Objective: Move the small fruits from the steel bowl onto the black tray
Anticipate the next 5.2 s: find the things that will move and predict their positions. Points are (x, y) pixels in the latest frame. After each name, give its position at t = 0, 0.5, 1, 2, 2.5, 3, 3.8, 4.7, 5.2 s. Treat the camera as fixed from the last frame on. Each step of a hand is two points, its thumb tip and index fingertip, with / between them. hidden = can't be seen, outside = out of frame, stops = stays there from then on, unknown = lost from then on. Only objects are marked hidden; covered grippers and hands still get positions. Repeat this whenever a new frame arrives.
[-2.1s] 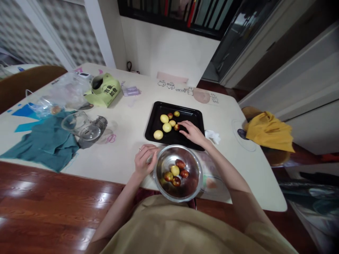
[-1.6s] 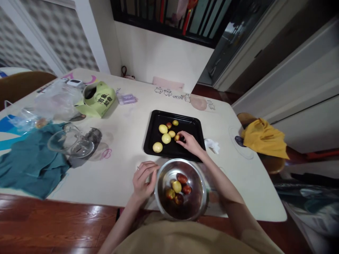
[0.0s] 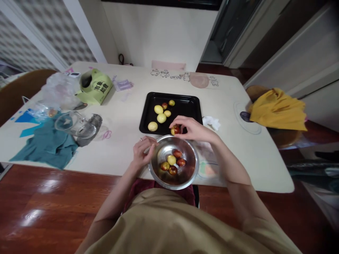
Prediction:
red and yellow mottled jujube: (175, 130) (168, 149) stops
yellow-green speckled jujube: (172, 103) (172, 103) (172, 103) (177, 113) (168, 155) (162, 155) (165, 156) stops
left hand: (154, 144)/(159, 147) (153, 145)/(157, 148) (154, 147)/(158, 149) (154, 147)/(159, 150) (154, 146)/(158, 149) (154, 146)/(158, 149) (154, 146)/(158, 150) (165, 114)/(168, 110) (168, 118)/(171, 115)
right hand: (175, 135)/(169, 130) (170, 151)/(164, 150) (172, 146)/(167, 144) (175, 117)/(173, 112) (167, 158)/(164, 153) (164, 157)/(157, 154) (189, 151)/(185, 148) (197, 159)/(186, 156) (198, 160)/(186, 156)

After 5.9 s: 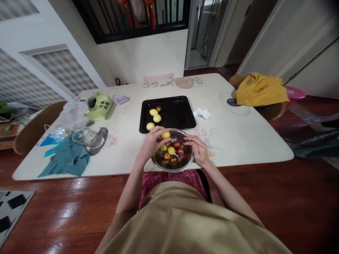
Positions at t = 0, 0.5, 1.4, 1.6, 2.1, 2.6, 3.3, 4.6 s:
small yellow fruit: (165, 135) (162, 149) (162, 152) stops
dark red jujube: (158, 108) (158, 108) (158, 108) (158, 108) (158, 108) (161, 106) (178, 144) (175, 144)
left hand: (169, 139)/(172, 130) (163, 154)/(166, 146) (160, 153)/(164, 150) (158, 143)/(162, 140) (161, 110)/(159, 106) (163, 110)/(164, 107) (181, 149)/(181, 143) (171, 151)/(174, 146)

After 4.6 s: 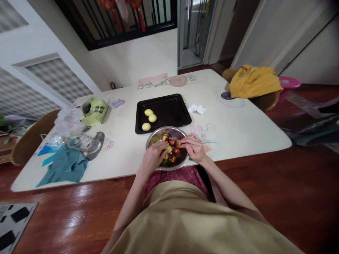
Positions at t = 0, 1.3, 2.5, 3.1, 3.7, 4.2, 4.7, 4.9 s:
pale yellow lemon: (146, 126) (146, 126) (146, 126) (165, 142) stops
left hand: (168, 150)/(171, 144) (164, 156)/(168, 156) (149, 126)/(146, 119) (168, 147)/(170, 137) (166, 143)/(166, 131) (156, 123)/(158, 116) (154, 124)/(156, 117) (153, 124)/(155, 117)

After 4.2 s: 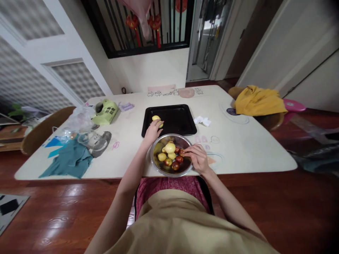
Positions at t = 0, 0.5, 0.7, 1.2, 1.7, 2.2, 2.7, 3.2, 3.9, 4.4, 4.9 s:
greenish yellow lemon: (159, 125) (158, 125) (158, 126) (156, 126) (179, 148) (180, 151) stops
bright yellow lemon: (156, 118) (156, 118) (156, 118) (156, 118) (156, 118) (156, 118) (156, 118) (157, 119) (159, 122) (169, 157) (170, 160)
left hand: (161, 129)/(164, 123) (160, 130)/(163, 123) (159, 130)/(161, 123) (158, 129)/(159, 122) (179, 153)/(184, 144) (181, 156)/(186, 144) (164, 134)/(164, 125) (158, 124)/(160, 117) (162, 126)/(161, 119) (170, 162)/(172, 153) (171, 165)/(175, 156)

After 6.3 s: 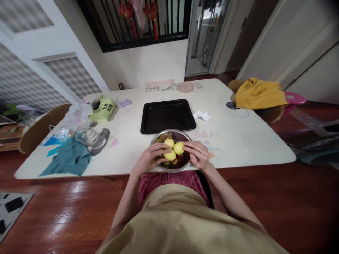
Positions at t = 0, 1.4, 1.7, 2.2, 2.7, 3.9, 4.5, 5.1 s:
steel bowl: (172, 150) (172, 150) (172, 150) (173, 151) (181, 133) (171, 114) (178, 111) (191, 120)
pale yellow lemon: (169, 143) (169, 143) (169, 143) (169, 143) (176, 126) (156, 121) stops
greenish yellow lemon: (179, 147) (179, 148) (179, 148) (179, 148) (187, 131) (148, 121) stops
bright yellow lemon: (169, 155) (170, 155) (170, 155) (170, 155) (176, 136) (154, 128) stops
left hand: (168, 159)/(173, 153) (152, 141)/(157, 139) (152, 141)/(157, 140) (153, 142)/(157, 140) (154, 143)/(156, 134) (164, 148)/(163, 136) stops
right hand: (190, 154)/(181, 148) (196, 147)/(186, 141) (195, 153)/(186, 149) (187, 162)/(183, 166) (193, 143)/(189, 148) (175, 109)/(179, 113) (180, 102)/(183, 106) (203, 109)/(198, 116)

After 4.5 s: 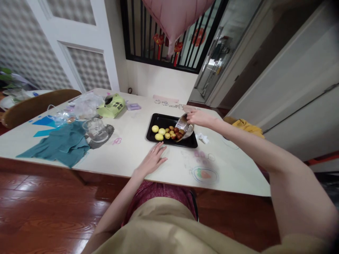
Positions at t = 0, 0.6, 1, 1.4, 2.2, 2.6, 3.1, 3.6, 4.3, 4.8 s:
steel bowl: (184, 128) (195, 139) (186, 157) (178, 163) stops
yellow-green speckled jujube: hidden hidden (167, 137) (167, 137) (167, 135) (168, 134) (176, 155) (174, 157) (178, 159) (178, 159)
left hand: (167, 159)/(168, 148) (167, 158)/(168, 148) (165, 154)/(166, 143) (159, 149)/(162, 142) (168, 139)/(168, 136) (170, 135)/(170, 132) (177, 159)/(180, 157) (174, 160)/(177, 157) (165, 152)/(165, 153) (166, 156)/(169, 159)
right hand: (189, 120)/(191, 124) (209, 132)/(203, 136) (204, 169)/(192, 167) (185, 184)/(175, 181) (197, 161)/(192, 159) (198, 161)/(192, 159) (197, 161)/(192, 160) (197, 161)/(191, 160) (197, 160)/(192, 159) (185, 131)/(182, 128)

